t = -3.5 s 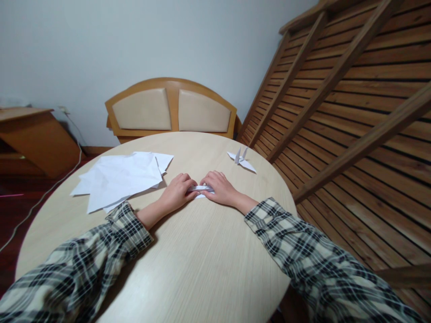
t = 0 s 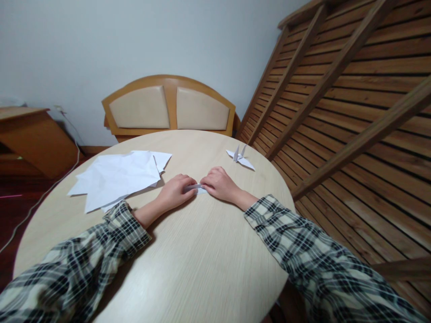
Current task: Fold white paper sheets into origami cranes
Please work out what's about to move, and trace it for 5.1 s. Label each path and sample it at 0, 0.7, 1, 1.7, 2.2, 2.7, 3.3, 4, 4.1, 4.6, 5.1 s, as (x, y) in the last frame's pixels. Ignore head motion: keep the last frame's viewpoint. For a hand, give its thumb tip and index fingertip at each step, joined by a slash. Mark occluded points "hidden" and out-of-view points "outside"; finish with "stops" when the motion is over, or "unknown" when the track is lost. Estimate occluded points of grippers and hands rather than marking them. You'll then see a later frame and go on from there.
left hand: (195, 189)/(195, 189) (192, 191)/(195, 192) (193, 193)/(196, 192) (198, 192)/(196, 191) (197, 192)/(196, 191) (197, 192)/(197, 191) (197, 192)/(197, 191) (197, 190)/(196, 190) (196, 190)/(198, 191) (198, 197)/(202, 186) (200, 196)/(201, 185)
right hand: (202, 186)/(201, 186) (203, 190)/(203, 192) (204, 192)/(202, 193) (203, 190)/(202, 190) (204, 189)/(204, 173) (212, 183)/(211, 170) (221, 179)/(220, 168) (195, 198)/(198, 182) (195, 198)/(200, 181) (197, 197)/(202, 179) (199, 194)/(204, 180)

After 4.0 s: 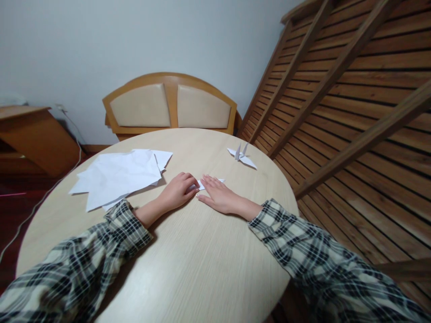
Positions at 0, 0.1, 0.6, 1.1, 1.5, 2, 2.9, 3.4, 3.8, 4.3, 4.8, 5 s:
partly folded white origami paper: (201, 185) (201, 185) (201, 182) (201, 181) (201, 181) (208, 188) (205, 193) (201, 193) stops
left hand: (198, 189)/(198, 189) (198, 189)/(199, 190) (200, 197)/(203, 185) (201, 195)/(203, 184) (201, 193)/(200, 185) (206, 198)/(210, 199) (198, 193)/(201, 190) (197, 188)/(193, 190) (196, 185)/(192, 189) (196, 185)/(195, 175) stops
right hand: (197, 197)/(200, 181) (196, 198)/(201, 180) (198, 197)/(204, 178) (201, 193)/(205, 179) (211, 186)/(208, 184) (215, 180)/(211, 182) (212, 184)/(207, 186) (211, 187)/(207, 189) (209, 184)/(206, 185) (206, 187)/(205, 173) (206, 188)/(205, 181) (206, 188)/(205, 185)

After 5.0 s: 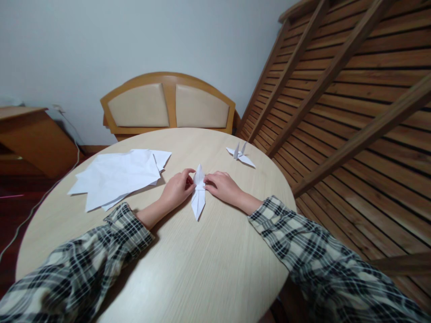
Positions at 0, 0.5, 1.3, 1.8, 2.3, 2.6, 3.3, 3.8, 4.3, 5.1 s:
partly folded white origami paper: (199, 191) (199, 192) (199, 193) (199, 193) (199, 194) (199, 194) (199, 194) (199, 193) (199, 187) (199, 165)
left hand: (193, 185)/(195, 174) (194, 184)/(196, 181) (195, 184)/(198, 183) (195, 184)/(197, 183) (196, 184)/(196, 185) (196, 185)/(196, 185) (195, 184)/(196, 184) (191, 181)/(195, 182) (188, 185)/(196, 181) (190, 175)/(191, 176)
right hand: (205, 187)/(204, 184) (204, 187)/(204, 185) (205, 186)/(202, 183) (204, 186)/(203, 185) (203, 189)/(204, 185) (203, 188)/(204, 185) (203, 189)/(204, 185) (204, 189)/(206, 189) (204, 184)/(207, 186) (206, 178)/(204, 177)

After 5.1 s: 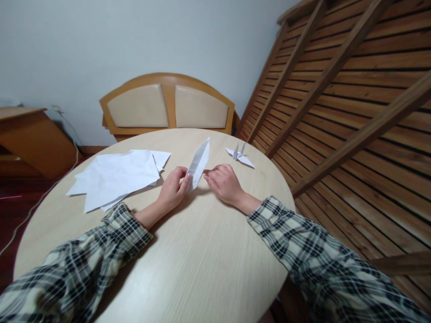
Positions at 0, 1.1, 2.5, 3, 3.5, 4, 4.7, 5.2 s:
partly folded white origami paper: (198, 165) (195, 186) (200, 190) (199, 192) (199, 191) (200, 190) (200, 185) (200, 180)
left hand: (189, 175)/(190, 176) (191, 183)/(195, 178) (194, 186)/(199, 183) (190, 186)/(198, 185) (192, 188)/(196, 185) (195, 191)/(196, 188) (196, 190)/(196, 188) (195, 186)/(194, 187)
right hand: (205, 178)/(203, 177) (207, 190)/(198, 190) (203, 186)/(207, 192) (207, 187)/(200, 185) (205, 186)/(202, 187) (206, 186)/(203, 187) unknown

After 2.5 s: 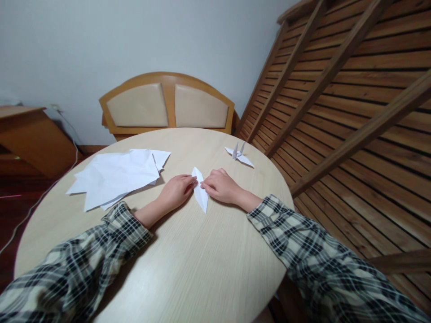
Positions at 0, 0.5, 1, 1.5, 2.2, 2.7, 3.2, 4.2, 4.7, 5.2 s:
partly folded white origami paper: (200, 189) (199, 191) (199, 190) (200, 189) (199, 184) (199, 180) stops
left hand: (194, 185)/(199, 183) (190, 185)/(198, 184) (192, 187)/(196, 184) (195, 190)/(196, 187) (195, 189)/(196, 188) (195, 185)/(194, 187) (194, 185)/(194, 180) (193, 185)/(193, 170) (193, 183)/(192, 184) (191, 185)/(193, 185)
right hand: (202, 186)/(206, 191) (207, 186)/(199, 184) (205, 185)/(201, 186) (206, 185)/(203, 186) unknown

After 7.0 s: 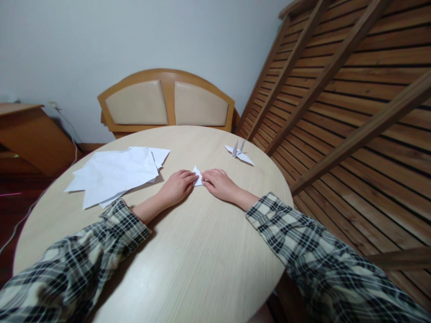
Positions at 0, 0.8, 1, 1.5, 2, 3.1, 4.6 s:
right hand: (205, 182)/(202, 183) (203, 181)/(200, 180) (204, 180)/(199, 179) (205, 179)/(200, 175) (205, 178)/(201, 173) (208, 180)/(202, 176) (208, 177)/(205, 175)

